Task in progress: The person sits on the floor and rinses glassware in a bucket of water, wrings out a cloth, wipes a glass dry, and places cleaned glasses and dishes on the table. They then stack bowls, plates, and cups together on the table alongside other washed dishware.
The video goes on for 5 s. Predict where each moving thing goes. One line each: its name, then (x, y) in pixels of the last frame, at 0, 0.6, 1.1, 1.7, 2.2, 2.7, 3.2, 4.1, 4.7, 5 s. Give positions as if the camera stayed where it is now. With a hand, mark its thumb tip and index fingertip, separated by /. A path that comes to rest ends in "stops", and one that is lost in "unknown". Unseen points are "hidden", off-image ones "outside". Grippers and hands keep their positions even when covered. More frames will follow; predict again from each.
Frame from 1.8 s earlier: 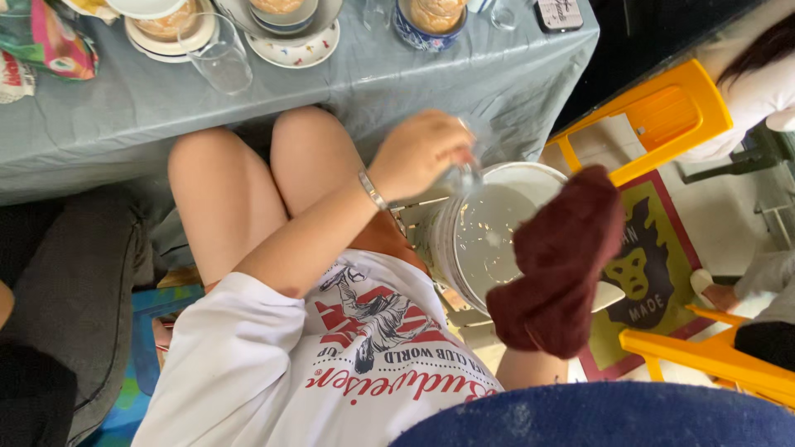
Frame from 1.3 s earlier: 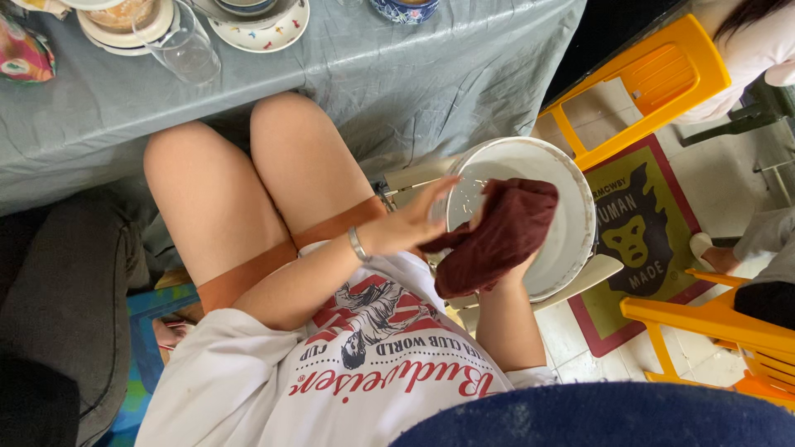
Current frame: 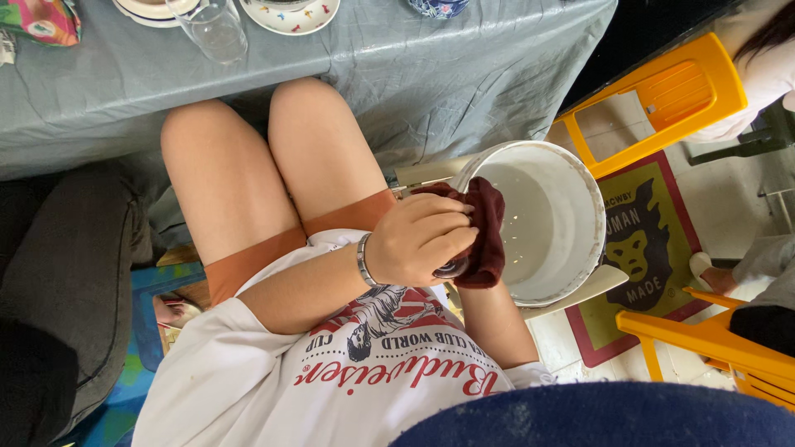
small stemmed glass: (452, 261) hidden hidden (443, 180) hidden hidden hidden (413, 169) (406, 160) (379, 102)
maroon cloth: (479, 231) (455, 218) (459, 214) (478, 210) (484, 215) (461, 222) (475, 209) (525, 199) (422, 185) (403, 133)
left hand: (465, 250)/(469, 230) (432, 189)/(438, 179) (450, 240)/(427, 207) (451, 217)/(456, 192) (438, 214)/(441, 177) (430, 238)/(434, 220) (442, 225)/(442, 184) (381, 165)/(397, 162) (364, 151)/(383, 150) (346, 127)/(337, 105)
right hand: (457, 216)/(460, 194) (467, 227)/(489, 201) (465, 203)/(456, 185) (462, 201)/(468, 183) (484, 206)/(511, 177) (444, 212)/(449, 189) (493, 187)/(494, 167) (615, 180)/(593, 171) (402, 173)/(410, 135) (391, 103)/(396, 84)

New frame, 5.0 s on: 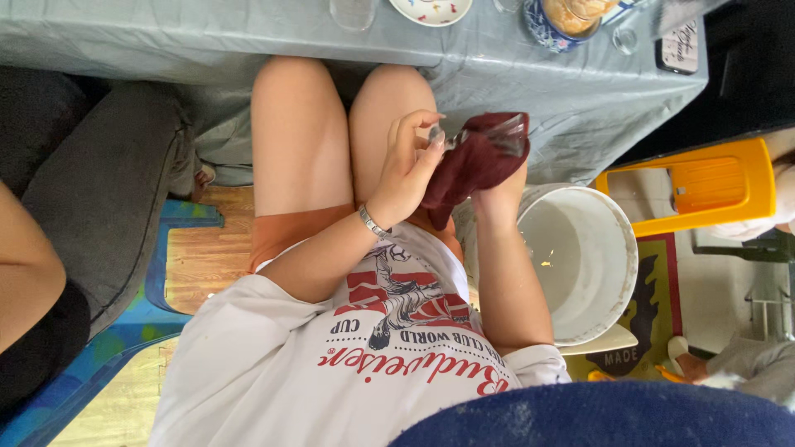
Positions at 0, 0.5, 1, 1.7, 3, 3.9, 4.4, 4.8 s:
small stemmed glass: (482, 135) outside (496, 14) stops
maroon cloth: (476, 164) (485, 42) (492, 52) (300, 53) (279, 47) stops
clear glass tumbler: (354, 7) (354, 7) (354, 7) (354, 7) (528, 171) (533, 258) (563, 236) (541, 251)
left hand: (437, 146)/(434, 124) (419, 147)/(421, 139) (419, 148)/(419, 140) (308, 54)/(279, 28) (442, 193)/(458, 173) (507, 322)/(485, 293) (506, 320)/(488, 295) (508, 321)/(491, 296)
right hand: (482, 136)/(490, 119) outside (507, 6)/(521, 9) (392, 156)/(368, 103) (535, 181)/(541, 186) (498, 259)/(505, 260) (584, 223)/(577, 236) (535, 233)/(532, 247)

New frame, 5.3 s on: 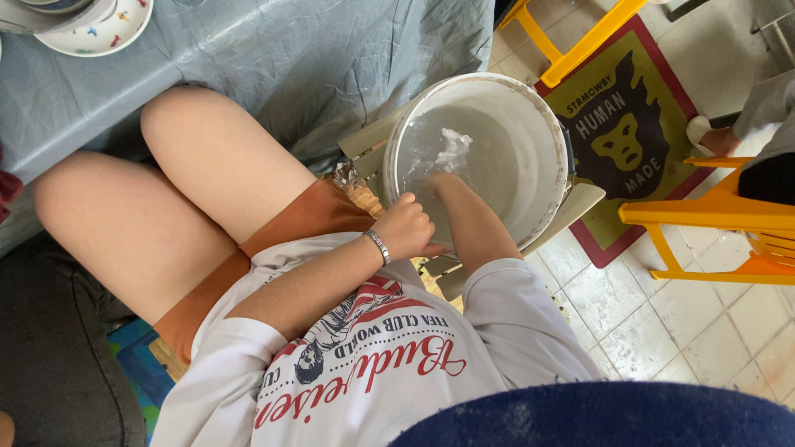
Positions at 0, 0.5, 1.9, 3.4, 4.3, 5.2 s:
clear glass tumbler: (445, 154) (451, 148) (474, 165) (457, 158) stops
left hand: (443, 251)/(415, 239) (443, 252)/(416, 238) (485, 165)/(474, 145) (447, 168)/(452, 165) (454, 173)/(451, 166) (476, 181)/(457, 175)
right hand: (410, 188)/(424, 192) (453, 120)/(470, 139) (462, 121)/(446, 135) (465, 119)/(443, 120) (451, 133)/(436, 149) (457, 131)/(439, 143)

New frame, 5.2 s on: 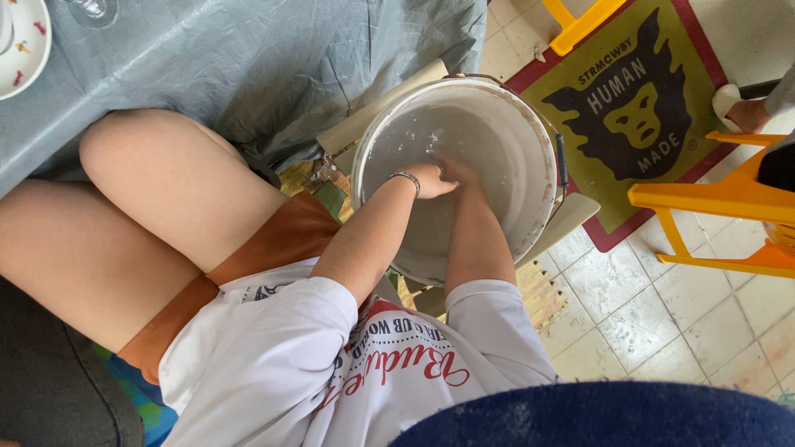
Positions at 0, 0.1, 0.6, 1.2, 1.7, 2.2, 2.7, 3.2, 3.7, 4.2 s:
left hand: (455, 186)/(437, 176) (444, 195)/(432, 179) (438, 194)/(434, 167) (430, 211)/(439, 184) (435, 194)/(432, 178) (445, 167)/(434, 166) (430, 134)/(422, 145) (438, 157)/(425, 161) (442, 176)/(432, 171) (444, 166)/(435, 161)

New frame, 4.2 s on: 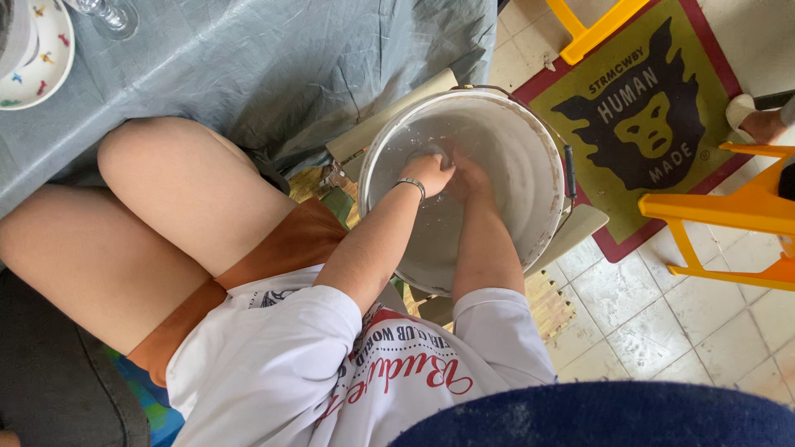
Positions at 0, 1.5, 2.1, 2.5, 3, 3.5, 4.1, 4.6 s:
clear glass tumbler: (440, 161) (445, 180) (451, 147) (451, 149) (429, 166) (425, 184) (441, 178) (433, 176)
left hand: (455, 171)/(445, 167) (436, 195)/(437, 179) (447, 195)/(462, 160) (445, 199)/(464, 149) (431, 195)/(435, 184) (413, 205)/(416, 197) (452, 183)/(439, 184) (427, 203)/(438, 194)
right hand: (448, 128)/(424, 140) (436, 145)/(425, 152) (464, 112)/(451, 112) (463, 112)/(451, 115) (438, 128)/(424, 132) (419, 159)/(409, 165) (431, 152)/(420, 156) (428, 147)/(417, 154)

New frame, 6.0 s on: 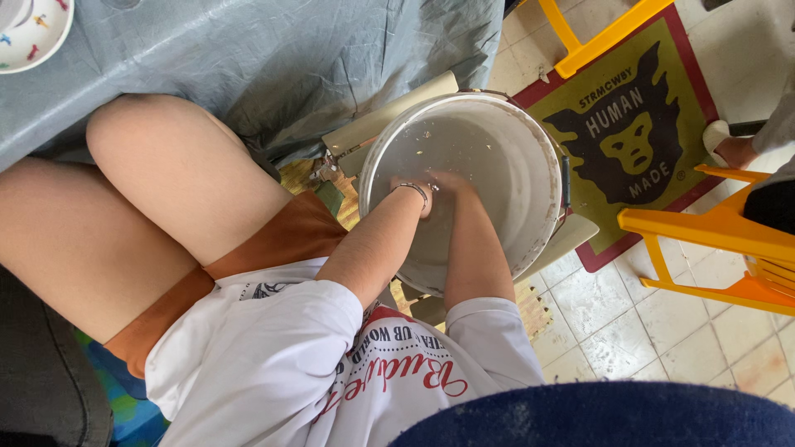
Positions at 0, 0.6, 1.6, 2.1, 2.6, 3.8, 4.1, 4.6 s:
clear glass tumbler: (425, 187) (439, 189) (576, 156) (624, 162) (608, 169) (535, 178) (469, 201) (449, 219)
left hand: (417, 208)/(415, 200) (419, 232)/(420, 226) (424, 231)/(420, 217) (426, 231)/(422, 219) (425, 232)/(420, 220) (410, 225)/(412, 218) (422, 232)/(427, 196) (427, 237)/(438, 199)
right hand: (409, 163)/(401, 168) (425, 171)/(421, 159) (565, 183)/(558, 158) (611, 197)/(592, 179) (598, 196)/(574, 187) (520, 195)/(551, 170) (487, 195)/(489, 170) (469, 209)/(447, 196)

